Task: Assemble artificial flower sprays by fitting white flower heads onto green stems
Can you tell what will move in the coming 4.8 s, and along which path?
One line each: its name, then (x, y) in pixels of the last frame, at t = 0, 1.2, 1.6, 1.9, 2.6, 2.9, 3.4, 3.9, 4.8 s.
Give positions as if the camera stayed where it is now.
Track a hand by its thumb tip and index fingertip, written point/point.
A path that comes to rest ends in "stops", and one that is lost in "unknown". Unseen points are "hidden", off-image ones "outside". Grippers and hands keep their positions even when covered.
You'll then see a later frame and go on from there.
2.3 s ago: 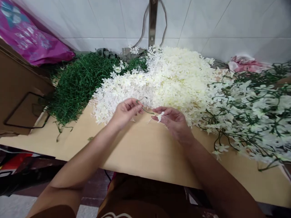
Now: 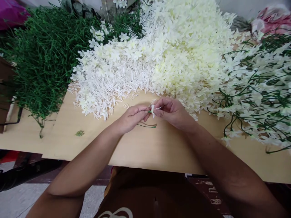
forked green stem: (140, 124) (142, 121) (139, 123) (139, 129) (133, 133) (141, 135) stops
white flower head: (153, 110) (150, 110) (147, 113) (151, 119) (148, 116) stops
white flower head: hidden hidden hidden hidden hidden hidden hidden (169, 97) (162, 92)
left hand: (151, 111)/(144, 120) (154, 107)/(147, 116) (156, 111)/(146, 119) (153, 119)/(149, 125) (143, 107)/(142, 111) (174, 108)/(175, 105) (173, 97)/(173, 98) (173, 102)/(163, 98) (158, 91)/(157, 91)
right hand: (152, 112)/(155, 112) (147, 113)/(155, 111) (149, 114)/(154, 116) (150, 122)/(154, 119) (179, 86)/(175, 86) (192, 77)/(193, 80) (190, 78)/(192, 82) (173, 91)/(178, 90) (173, 89)/(177, 90)

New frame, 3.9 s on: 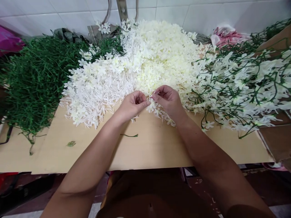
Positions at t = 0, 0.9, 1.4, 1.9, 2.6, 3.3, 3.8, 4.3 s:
forked green stem: (127, 136) (127, 136) (127, 136) (127, 136) (127, 136) (128, 122) (128, 124) (127, 127)
white flower head: (134, 119) (134, 119) (134, 119) (134, 119) (134, 119) (128, 110) (142, 121) (140, 131)
white flower head: (149, 101) (144, 97) (140, 97) (143, 100) (148, 100) (144, 152) (147, 106) (139, 110)
left hand: (153, 104)/(144, 102) (141, 97)/(140, 96) (140, 92)/(136, 95) (147, 95)/(141, 98) (135, 117)/(134, 116) (126, 124)/(127, 126) (132, 111)/(128, 114) (137, 108)/(133, 115)
right hand: (150, 95)/(155, 94) (149, 94)/(154, 94) (143, 99)/(147, 98) (143, 99)/(146, 100) (145, 100)/(150, 102) (144, 159)/(150, 156) (148, 109)/(152, 107) (139, 112)/(144, 112)

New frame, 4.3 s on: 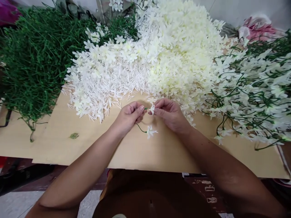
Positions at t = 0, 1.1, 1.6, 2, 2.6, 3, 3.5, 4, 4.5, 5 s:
white flower head: (151, 131) (151, 135) (144, 130) (148, 132) (152, 134) (154, 125) hidden hidden hidden hidden
white flower head: (152, 108) (150, 111) (150, 112) (150, 114) (154, 110) (148, 115) hidden hidden hidden hidden
forked green stem: hidden hidden hidden hidden hidden hidden hidden hidden (120, 38) (140, 87)
left hand: (152, 105)/(143, 112) (153, 108)/(143, 113) (152, 109)/(144, 114) (149, 111)/(145, 117) (154, 107)/(150, 117) (153, 111)/(145, 119) (151, 105)/(151, 117) (154, 114)/(154, 121) (151, 113)/(152, 121) (134, 97)/(139, 94)
right hand: (152, 111)/(156, 110) (149, 113)/(153, 111) (148, 114)/(153, 112) (145, 118)/(154, 115) (152, 111)/(155, 109) (145, 116)/(152, 114) unknown

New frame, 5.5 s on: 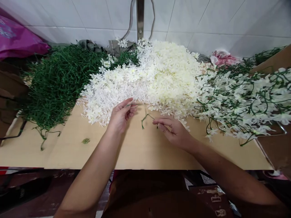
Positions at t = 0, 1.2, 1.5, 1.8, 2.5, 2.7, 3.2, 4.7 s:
forked green stem: (148, 115) (155, 129) (153, 139) stops
forked green stem: (134, 104) hidden hidden (139, 108) stops
white plastic stamen: hidden hidden hidden (137, 102) (158, 109) (158, 109) (162, 106) (157, 107)
left hand: (133, 103)/(132, 101) (154, 129)/(156, 136) (155, 133)/(156, 137) (153, 128)/(153, 131) (158, 109)/(157, 109) (162, 107)/(155, 106) (147, 108)/(146, 108) (149, 108)/(152, 107)
right hand: (158, 126)/(153, 124) (132, 110)/(126, 109) (128, 113)/(126, 118) (138, 104)/(140, 106) (157, 113)/(160, 112) (155, 111)/(156, 109) (158, 107)/(159, 108) (156, 108)/(157, 110)

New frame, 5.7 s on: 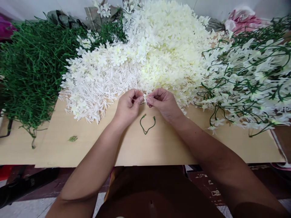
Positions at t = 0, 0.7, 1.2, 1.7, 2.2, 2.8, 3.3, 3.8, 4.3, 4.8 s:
forked green stem: (145, 133) (134, 124) (134, 126) (134, 123) (134, 124) (134, 122) (135, 123) (136, 124) (156, 128) (156, 128)
white flower head: (145, 98) (146, 107) (145, 105) (142, 106) (142, 108) (142, 106) (141, 109) (144, 107) (146, 113) (146, 113)
white plastic stamen: (150, 97) (149, 106) (149, 104) (147, 104) (147, 107) (147, 105) (147, 108) (148, 106) (149, 114) (149, 114)
left hand: (141, 98)/(142, 99) (142, 113)/(143, 115) (141, 109)/(142, 112) (141, 108)/(141, 111) (141, 109)/(140, 113) (142, 106)/(138, 114) (139, 107)/(136, 115) (141, 108)/(142, 115) (133, 104)/(132, 111) (128, 95)/(130, 97)
right hand: (143, 99)/(150, 99) (145, 111)/(150, 108) (142, 106)/(149, 105) (142, 107)/(145, 108) (142, 108)/(144, 109) (142, 108)/(144, 107) (142, 109)/(143, 109) (145, 107)/(144, 107) (144, 94)/(142, 98) (155, 85)/(158, 86)

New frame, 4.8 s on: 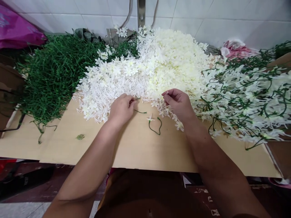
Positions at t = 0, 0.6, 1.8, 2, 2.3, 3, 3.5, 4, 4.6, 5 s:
forked green stem: (159, 134) (159, 134) (159, 134) (159, 134) (159, 134) (151, 117) (147, 107) (140, 107) (120, 85) (142, 118)
white flower head: (150, 119) (150, 119) (150, 119) (150, 119) (150, 119) hidden hidden hidden hidden (156, 118)
white flower head: hidden (146, 94) (151, 101) (152, 101) (150, 104) (167, 96) (158, 101) (156, 102) (156, 102) (159, 101)
left hand: (136, 102)/(137, 103) (144, 93)/(146, 93) (154, 102)/(148, 101) (154, 103)/(149, 102) (155, 106)/(149, 106) (165, 128)/(158, 123) (149, 114)/(145, 110) (141, 110)/(140, 109) (124, 85)/(122, 82) (150, 104)/(145, 108)
right hand: (162, 95)/(163, 95) (157, 97)/(161, 100) (154, 101)/(154, 102) (154, 101)/(153, 103) (151, 105)/(151, 106) (161, 96)/(167, 96) (155, 103)/(160, 103) (152, 105)/(158, 104) (153, 104)/(158, 103) (156, 103)/(160, 102)

